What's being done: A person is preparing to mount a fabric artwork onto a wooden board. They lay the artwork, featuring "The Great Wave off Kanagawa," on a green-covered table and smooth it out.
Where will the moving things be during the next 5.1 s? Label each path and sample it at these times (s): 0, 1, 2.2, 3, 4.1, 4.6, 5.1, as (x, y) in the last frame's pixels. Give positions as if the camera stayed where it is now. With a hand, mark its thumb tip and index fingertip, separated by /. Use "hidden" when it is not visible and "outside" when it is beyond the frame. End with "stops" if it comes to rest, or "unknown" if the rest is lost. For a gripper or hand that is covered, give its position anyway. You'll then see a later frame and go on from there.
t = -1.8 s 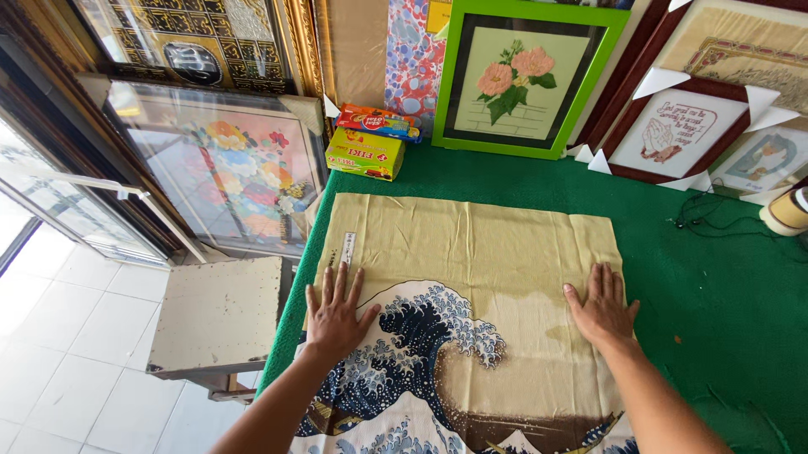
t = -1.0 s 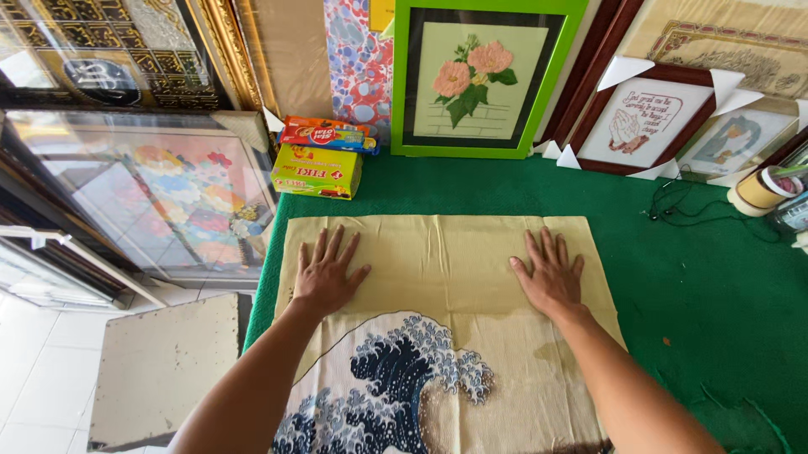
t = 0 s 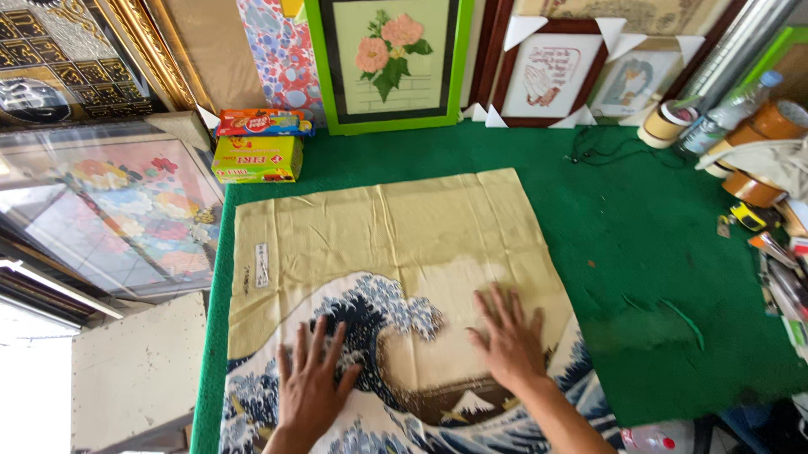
Great Wave fabric artwork on backing board: (398, 334) (402, 340) (406, 331) (410, 326) (409, 323) (412, 320) (408, 316)
left hand: (360, 365)/(341, 321) outside outside outside outside outside outside
right hand: (466, 331)/(476, 291) outside outside outside outside (619, 433)/(622, 425) (621, 435)/(621, 429)

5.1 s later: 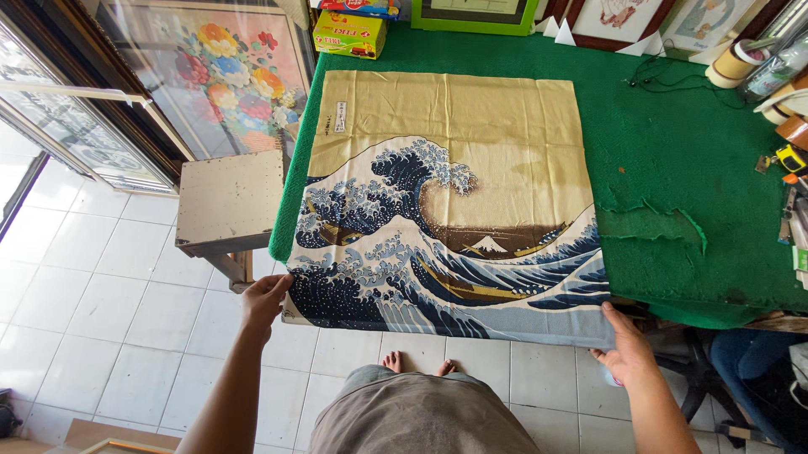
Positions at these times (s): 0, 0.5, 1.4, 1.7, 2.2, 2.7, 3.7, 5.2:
left hand: (291, 275)/(290, 280) (291, 277)/(282, 266) (367, 156)/(354, 126) (367, 156)/(351, 125) (369, 156)/(351, 122) (372, 159)/(350, 118) (354, 229)/(335, 197) (286, 315)/(287, 321)
right hand: (605, 305)/(607, 305) (530, 240)/(538, 229) (342, 78)/(336, 72) (341, 74)/(336, 70) (337, 75)/(331, 68) (316, 64)/(315, 65) (434, 222)/(447, 196) (608, 337)/(612, 346)

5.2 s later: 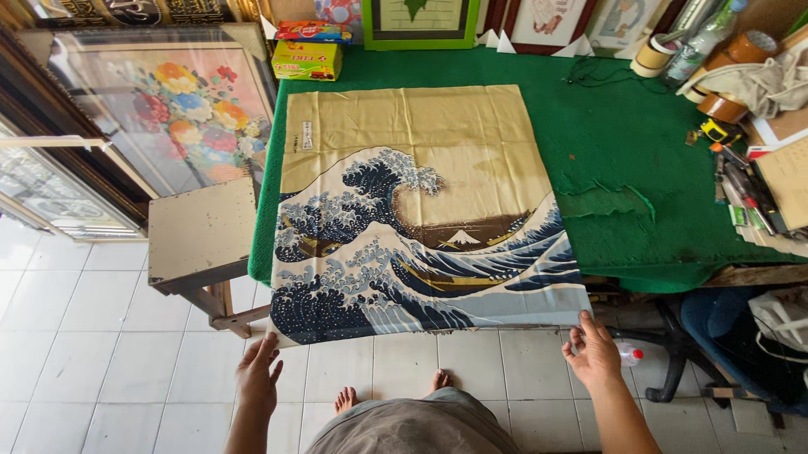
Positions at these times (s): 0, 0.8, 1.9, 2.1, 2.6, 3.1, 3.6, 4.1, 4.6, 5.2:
left hand: (271, 334)/(272, 341) (267, 333)/(265, 337) (303, 292)/(269, 274) (291, 264)/(261, 245) (330, 233)/(302, 211) (330, 180)/(315, 160) (304, 172)/(277, 155) (331, 146)/(311, 119) (309, 145)/(284, 123) (355, 118)/(345, 96)
right hand: (581, 310)/(587, 318) (579, 306)/(586, 316) (532, 274)/(557, 246) (541, 243)/(564, 219) (512, 217)/(534, 192) (488, 166)/(505, 146) (510, 156)/(537, 136) (485, 138)/(500, 111) (499, 139)/(521, 112) (434, 117)/(445, 96)

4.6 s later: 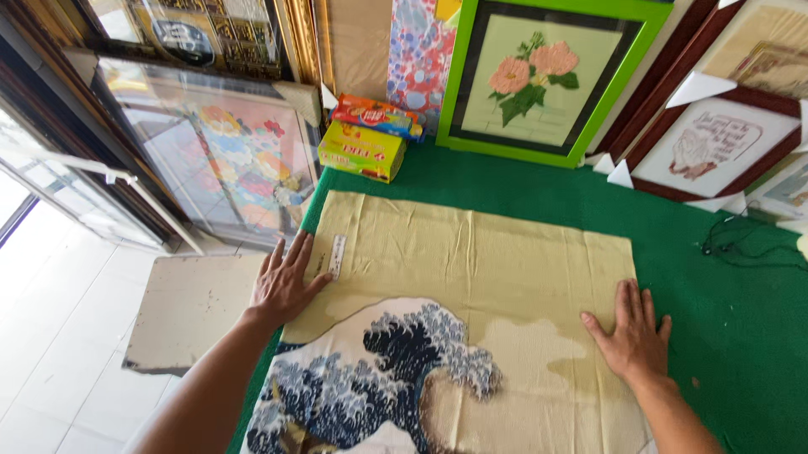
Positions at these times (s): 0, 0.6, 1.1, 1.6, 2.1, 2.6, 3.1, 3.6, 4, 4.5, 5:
Great Wave fabric artwork on backing board: (461, 388) (461, 388) (461, 388) (461, 388) (461, 388) (461, 388) (461, 388) (461, 388) (450, 368) (452, 348) (460, 362)
left hand: (331, 275)/(310, 235) (399, 243)/(394, 210) (349, 227)/(342, 201) (619, 304)/(626, 253) outside/(804, 387) outside outside outside outside outside outside
right hand: (585, 316)/(624, 283) (502, 270)/(522, 239) (585, 266)/(614, 246) (769, 353)/(763, 337) outside outside outside outside outside outside outside

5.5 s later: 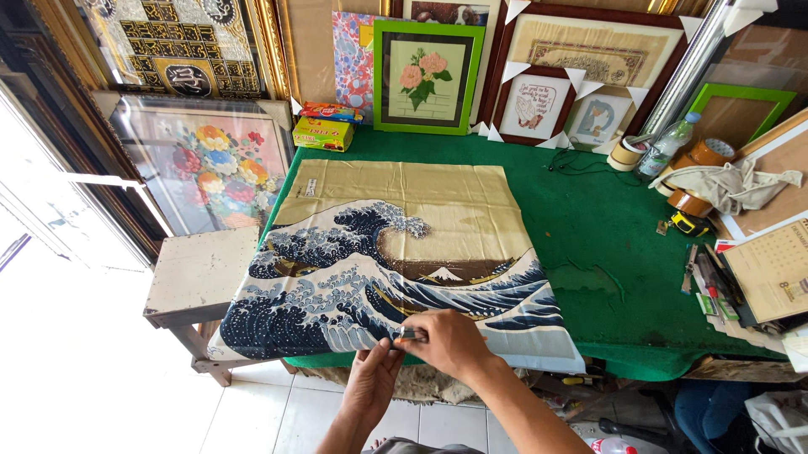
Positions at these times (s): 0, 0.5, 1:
Great Wave fabric artwork on backing board: (401, 246) (403, 231) (408, 208)
orange-tipped utility knife: (412, 333) (421, 320) (467, 299)
left hand: (387, 342)/(374, 353) (397, 311)/(395, 304) (402, 251)/(394, 247)
right hand: (398, 343)/(404, 327) (417, 331)/(413, 298) (446, 266)/(440, 290)

